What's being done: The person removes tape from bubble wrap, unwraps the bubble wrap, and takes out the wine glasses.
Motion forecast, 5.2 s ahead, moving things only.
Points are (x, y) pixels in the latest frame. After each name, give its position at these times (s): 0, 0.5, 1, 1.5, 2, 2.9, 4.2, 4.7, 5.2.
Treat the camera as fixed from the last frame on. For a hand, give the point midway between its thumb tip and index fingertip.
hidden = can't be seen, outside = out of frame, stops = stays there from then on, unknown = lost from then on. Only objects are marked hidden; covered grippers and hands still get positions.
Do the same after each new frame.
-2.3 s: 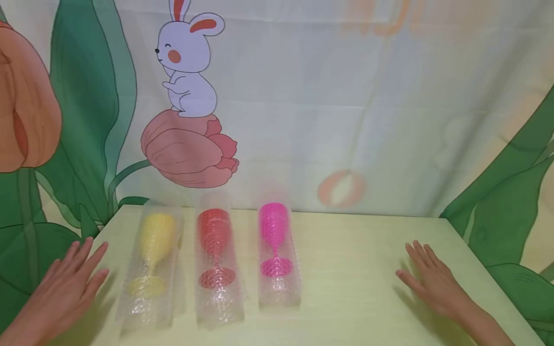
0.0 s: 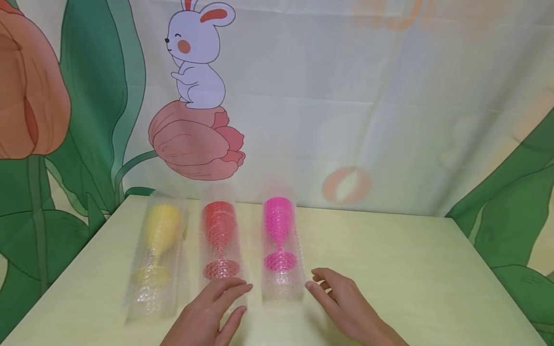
pink plastic wine glass: (279, 231) (279, 231) (279, 231) (281, 233) (280, 242) (282, 260) (281, 264) (285, 266) (286, 270)
clear bubble wrap sheet: (281, 246) (281, 246) (281, 245) (283, 247) (283, 256) (284, 275) (284, 280) (287, 282) (288, 285)
left hand: (248, 284) (265, 268) (275, 261) (277, 262) (279, 268) (277, 271) (273, 264) (278, 265) (278, 261)
right hand: (298, 266) (293, 256) (289, 249) (286, 252) (287, 264) (290, 285) (288, 272) (293, 275) (295, 275)

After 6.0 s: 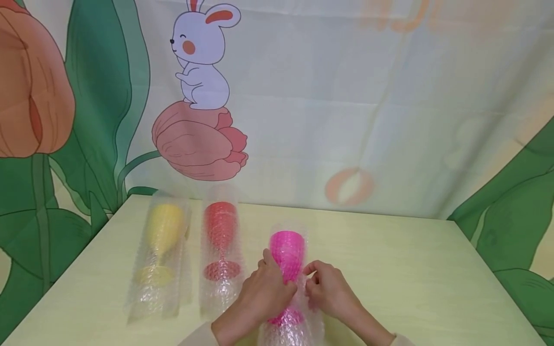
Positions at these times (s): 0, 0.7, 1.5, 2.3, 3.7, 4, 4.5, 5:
pink plastic wine glass: (287, 271) (287, 275) (285, 282) (286, 284) stops

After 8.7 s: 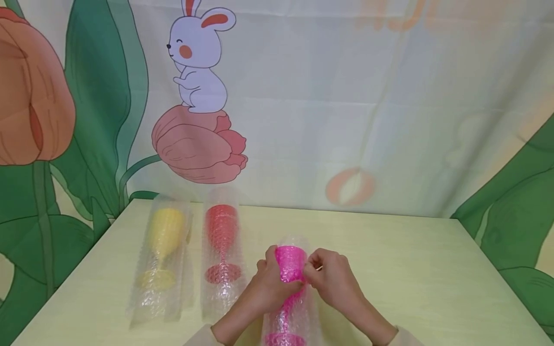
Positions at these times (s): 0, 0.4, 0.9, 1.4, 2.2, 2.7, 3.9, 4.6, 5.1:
clear bubble wrap sheet: (291, 294) (289, 294) (287, 293) (287, 294) (283, 294) (279, 294) (282, 293) stops
right hand: (300, 259) (301, 257) (302, 256) (300, 257) (300, 253) (301, 250) (302, 249) (297, 263) (297, 262)

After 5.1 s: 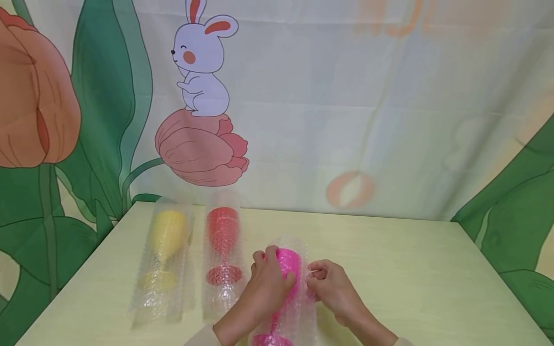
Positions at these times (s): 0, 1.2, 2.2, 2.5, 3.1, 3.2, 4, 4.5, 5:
clear bubble wrap sheet: (287, 295) (290, 294) (297, 294) (298, 295) (304, 296) (305, 295) (313, 295) stops
right hand: (298, 264) (301, 259) (312, 262) (314, 262) (323, 266) (325, 266) (336, 269) (338, 268) (341, 267)

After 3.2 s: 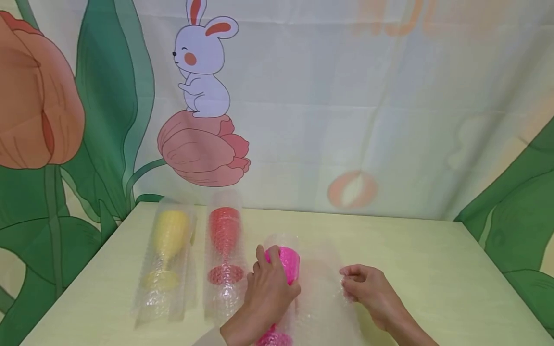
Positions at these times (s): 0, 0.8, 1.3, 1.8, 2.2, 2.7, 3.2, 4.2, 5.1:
pink plastic wine glass: (280, 289) (284, 288) (287, 289) (286, 289) (287, 289) (292, 290) (292, 290) (303, 289) (306, 290)
clear bubble wrap sheet: (306, 295) (314, 294) (317, 294) (318, 294) (322, 295) (327, 296) (329, 297) (339, 298) (342, 299)
left hand: (280, 257) (283, 256) (286, 257) (283, 258) (283, 258) (286, 257) (287, 257) (296, 258) (298, 258)
right hand: (327, 266) (338, 268) (340, 267) (343, 267) (347, 268) (356, 271) (354, 279) (362, 280) (363, 282)

